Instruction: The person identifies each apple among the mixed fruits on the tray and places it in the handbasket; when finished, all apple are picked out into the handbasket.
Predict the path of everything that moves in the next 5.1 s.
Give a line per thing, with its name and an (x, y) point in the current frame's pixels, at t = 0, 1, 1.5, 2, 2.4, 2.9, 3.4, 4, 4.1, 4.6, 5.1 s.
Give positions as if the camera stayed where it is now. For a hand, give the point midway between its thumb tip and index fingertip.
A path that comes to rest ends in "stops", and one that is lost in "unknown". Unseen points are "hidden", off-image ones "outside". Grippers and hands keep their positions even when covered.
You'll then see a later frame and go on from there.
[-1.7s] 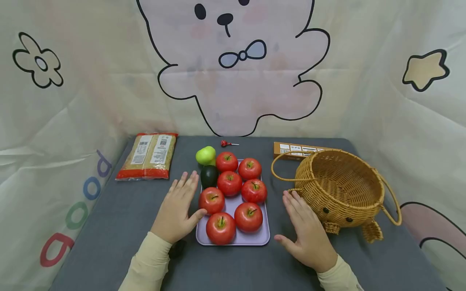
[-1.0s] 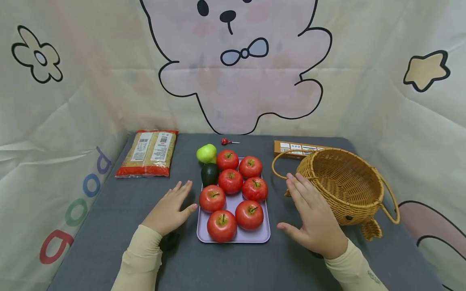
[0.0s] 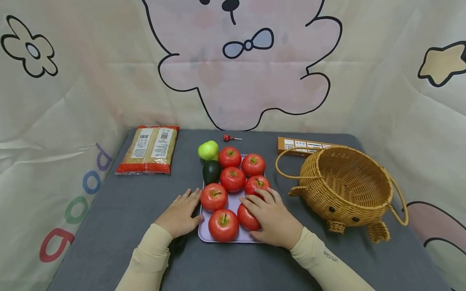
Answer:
red apple: (250, 216) (318, 191) (340, 168) (328, 175) (324, 173) (326, 175) (329, 178) stops
red apple: (224, 226) (224, 226) (224, 226) (224, 226) (224, 226) (224, 226) (224, 226) (224, 226) (224, 226) (222, 226) (243, 226)
right hand: (247, 218) (314, 191) (338, 168) (330, 178) (324, 178) (328, 174) (338, 184) (239, 226) (229, 230) (221, 231) (243, 228)

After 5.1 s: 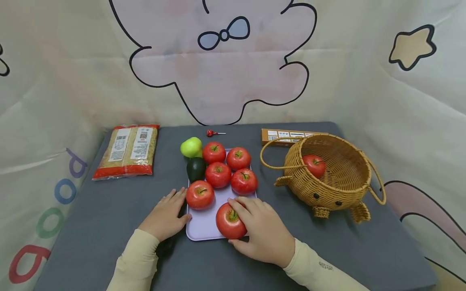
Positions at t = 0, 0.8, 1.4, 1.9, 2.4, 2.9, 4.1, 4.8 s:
red apple: (232, 221) (319, 165) (339, 161) (330, 165) (332, 169) (335, 174) stops
red apple: (244, 182) (244, 182) (244, 182) (244, 182) (244, 182) (244, 182) (242, 182) (256, 183)
right hand: (231, 223) (321, 166) (342, 163) (340, 169) unknown

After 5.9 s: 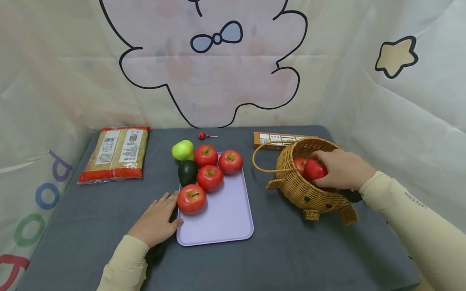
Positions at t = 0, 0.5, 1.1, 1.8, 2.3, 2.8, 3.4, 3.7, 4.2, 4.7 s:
red apple: (315, 170) (306, 174) (304, 173) (302, 173) (304, 175) (307, 178) stops
red apple: (191, 199) (191, 199) (191, 199) (191, 199) (191, 199) (191, 199) (190, 199) (191, 200) (192, 206) (281, 171)
right hand: (317, 171) (311, 177) (307, 176) (299, 174) (305, 172) (304, 161) (198, 201) (193, 205) (191, 210) (280, 174)

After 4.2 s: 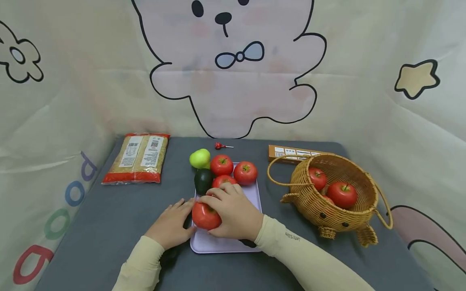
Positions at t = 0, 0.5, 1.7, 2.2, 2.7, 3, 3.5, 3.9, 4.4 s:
red apple: (207, 213) (298, 184) (340, 197) (339, 200) (338, 204) stops
red apple: (224, 183) (224, 183) (224, 183) (224, 183) (224, 183) (224, 183) (223, 187) (221, 188) (224, 194)
right hand: (207, 217) (297, 188) (346, 199) unknown

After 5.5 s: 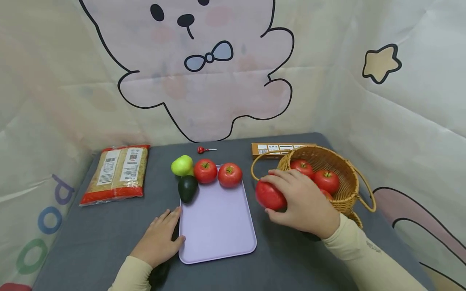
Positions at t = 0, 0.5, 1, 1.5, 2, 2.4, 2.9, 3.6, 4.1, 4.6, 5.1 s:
red apple: (272, 194) (313, 173) (313, 173) (318, 182) stops
red apple: (230, 175) (230, 175) (230, 175) (227, 175) (227, 176) (228, 198) (289, 159) (303, 159) (301, 164) stops
right hand: (267, 196) (313, 176) (304, 168) (227, 184) (223, 178) (225, 197) (287, 157) (305, 156) (301, 164) (281, 157) (209, 178)

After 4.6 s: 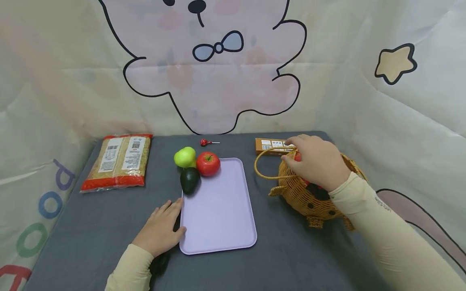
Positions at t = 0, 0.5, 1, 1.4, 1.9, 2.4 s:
red apple: (208, 164) (206, 163) (206, 164) (209, 170) (268, 171) (319, 174)
right hand: (287, 153) (213, 171) (204, 164) (208, 171) (266, 172) (320, 171)

